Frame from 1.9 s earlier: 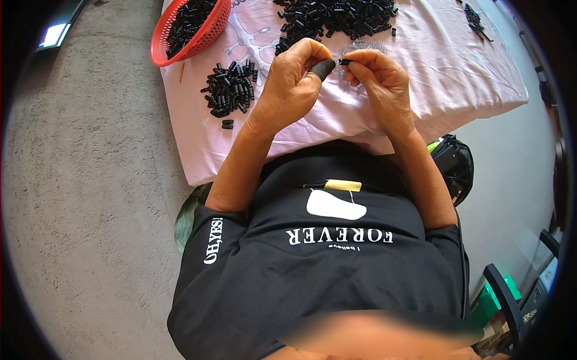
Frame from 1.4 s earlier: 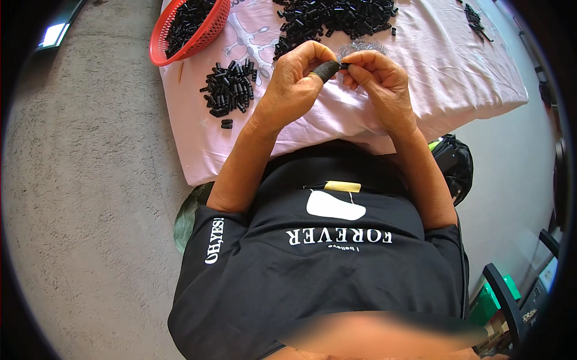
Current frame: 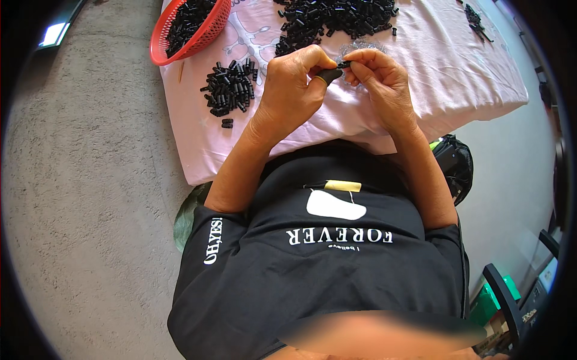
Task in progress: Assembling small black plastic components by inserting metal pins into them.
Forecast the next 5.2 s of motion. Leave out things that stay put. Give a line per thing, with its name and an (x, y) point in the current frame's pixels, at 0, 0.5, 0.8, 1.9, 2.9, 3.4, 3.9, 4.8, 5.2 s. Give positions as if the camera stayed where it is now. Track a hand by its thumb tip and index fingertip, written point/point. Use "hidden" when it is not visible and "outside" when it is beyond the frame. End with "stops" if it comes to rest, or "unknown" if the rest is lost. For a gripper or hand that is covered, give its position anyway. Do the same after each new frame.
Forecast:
small black plastic component: (345, 64) (347, 69) (347, 70) (349, 80) hidden hidden hidden hidden hidden
small black plastic component: (339, 66) (341, 71) (343, 74) (348, 84) hidden hidden hidden hidden hidden
small black plastic component: hidden hidden hidden hidden hidden hidden hidden (295, 59) (333, 82)
left hand: (325, 72)/(329, 66) (326, 77)/(332, 71) (332, 78)/(336, 69) (334, 88)/(352, 70) (276, 69)/(283, 61) (297, 79)/(298, 74) (299, 55)/(309, 46) (280, 69)/(287, 54) (327, 87)/(329, 80)
right hand: (350, 65)/(343, 59) (353, 69)/(343, 62) (352, 69)/(343, 64) (352, 76)/(344, 59) (394, 53)/(380, 44) (396, 53)/(385, 45) (360, 60)/(354, 58) (350, 71)/(347, 64) (343, 83)/(339, 75)

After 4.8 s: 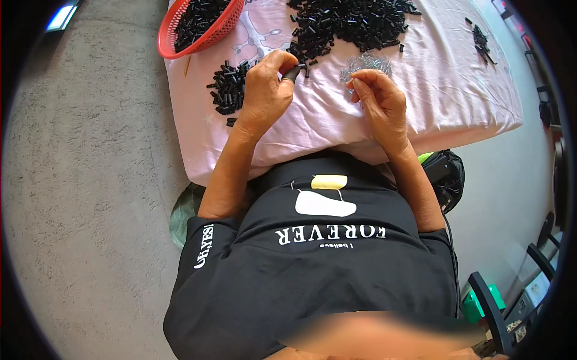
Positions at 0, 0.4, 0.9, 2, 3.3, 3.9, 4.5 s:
small black plastic component: (301, 66) (337, 92) (348, 88) (351, 82) (342, 82) (333, 81) (336, 82)
left hand: (286, 74)/(294, 61) (331, 96)/(332, 90) (293, 88)/(296, 78) (282, 87)/(296, 72) (289, 96)/(300, 79) (296, 84)/(300, 74) (288, 82)/(299, 68)
right hand: (353, 83)/(351, 76) (346, 94)/(343, 86) (356, 87)/(350, 82) (354, 87)/(351, 79) (348, 89)/(343, 80) (338, 85)/(332, 78) (340, 86)/(335, 77)

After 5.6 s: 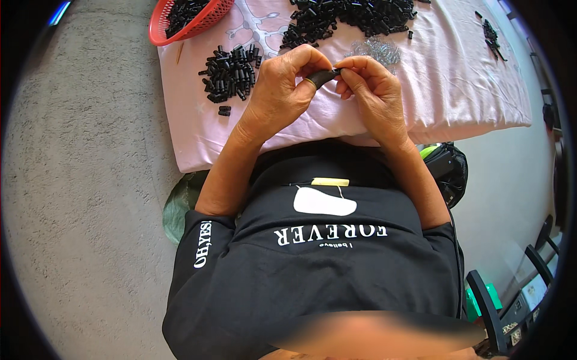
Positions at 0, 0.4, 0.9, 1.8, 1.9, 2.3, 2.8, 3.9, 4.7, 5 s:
small black plastic component: (338, 71) (346, 65) (341, 67) (340, 66) (341, 66) (341, 68) (340, 68) (338, 75) (341, 81) (342, 83)
small black plastic component: (308, 63) (308, 63) (305, 65) (301, 69) (304, 66) (331, 68) (335, 70) (334, 79) (341, 88) (342, 89)
left hand: (321, 76)/(324, 67) (288, 58)/(298, 51) (298, 71)/(304, 61) (285, 75)/(293, 62) (289, 74)/(297, 62) (322, 76)/(323, 66) (323, 79)/(327, 68) (324, 85)/(327, 78) (324, 91)/(347, 70) (325, 92)/(346, 72)

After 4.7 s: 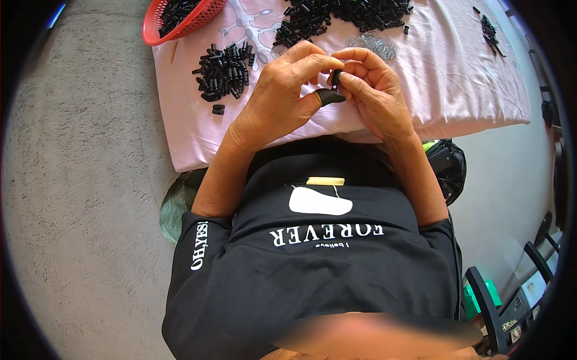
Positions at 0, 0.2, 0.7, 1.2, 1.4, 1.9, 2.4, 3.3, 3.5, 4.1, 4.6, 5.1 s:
small black plastic component: (335, 77) (336, 79) (335, 86) (255, 56) hidden hidden hidden hidden hidden hidden hidden hidden
small black plastic component: (334, 85) (336, 85) (334, 88) (258, 58) hidden hidden hidden hidden hidden hidden hidden hidden
left hand: (319, 88)/(341, 66) (319, 88)/(340, 68) (319, 91)/(338, 73) (249, 68)/(253, 48) (235, 64)/(238, 46) (283, 53)/(296, 39) (294, 45)/(307, 33) (292, 34)/(300, 23) (281, 40)/(290, 29) (297, 65)/(307, 55) (295, 69)/(306, 59) (323, 19)/(326, 6)
right hand: (341, 74)/(334, 57) (342, 76)/(334, 60) (339, 83)/(333, 65) (345, 70)/(333, 57) (348, 67)/(337, 56) (323, 92)/(318, 83) (318, 95)/(316, 86) (319, 94)/(315, 86) (322, 89)/(318, 80) (328, 77)/(324, 68) (324, 82)/(321, 76) (322, 88)/(318, 80)

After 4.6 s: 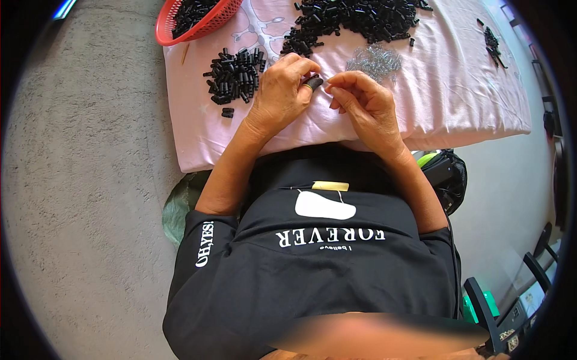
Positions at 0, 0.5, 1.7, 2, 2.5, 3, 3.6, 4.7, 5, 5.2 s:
small black plastic component: hidden hidden hidden hidden hidden hidden hidden (407, 65) (400, 64) (393, 62)
left hand: (304, 77)/(315, 67) (332, 29)/(336, 17) (353, 19)/(368, 14) (408, 41)/(412, 39) (360, 4)/(370, 2) (377, 25)/(383, 27) (340, 27)/(351, 20) (324, 79)/(344, 72) (332, 86)/(355, 80) (325, 82)/(344, 72)
right hand: (332, 91)/(329, 85) (330, 97)/(327, 89) (326, 98)/(325, 91) (327, 99)/(324, 92) (327, 98)/(326, 92) (327, 98)/(324, 91) (331, 95)/(329, 86) (411, 74)/(413, 61) (405, 72)/(406, 61) (398, 68)/(398, 58)

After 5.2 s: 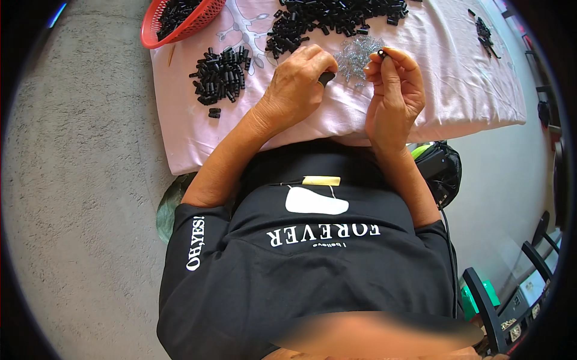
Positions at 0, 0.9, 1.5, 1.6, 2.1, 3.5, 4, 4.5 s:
small black plastic component: hidden hidden hidden hidden (299, 72) (327, 77) (332, 81) (332, 87)
small black plastic component: (381, 54) (333, 66) (333, 68) (332, 68) (336, 66) (333, 76) stops
left hand: (312, 77)/(332, 67) (316, 67)/(323, 58) (320, 73)/(323, 62) (321, 73)/(324, 63) (281, 78)/(290, 68) (307, 88)/(321, 78) (326, 89)/(328, 81) (326, 96)/(342, 68)
right hand: (386, 61)/(386, 50) (339, 70)/(333, 62) (339, 71)/(332, 63) (337, 71)/(332, 64) (341, 70)/(335, 62) (339, 78)/(330, 70) (342, 76)/(333, 65) (343, 77)/(341, 61)

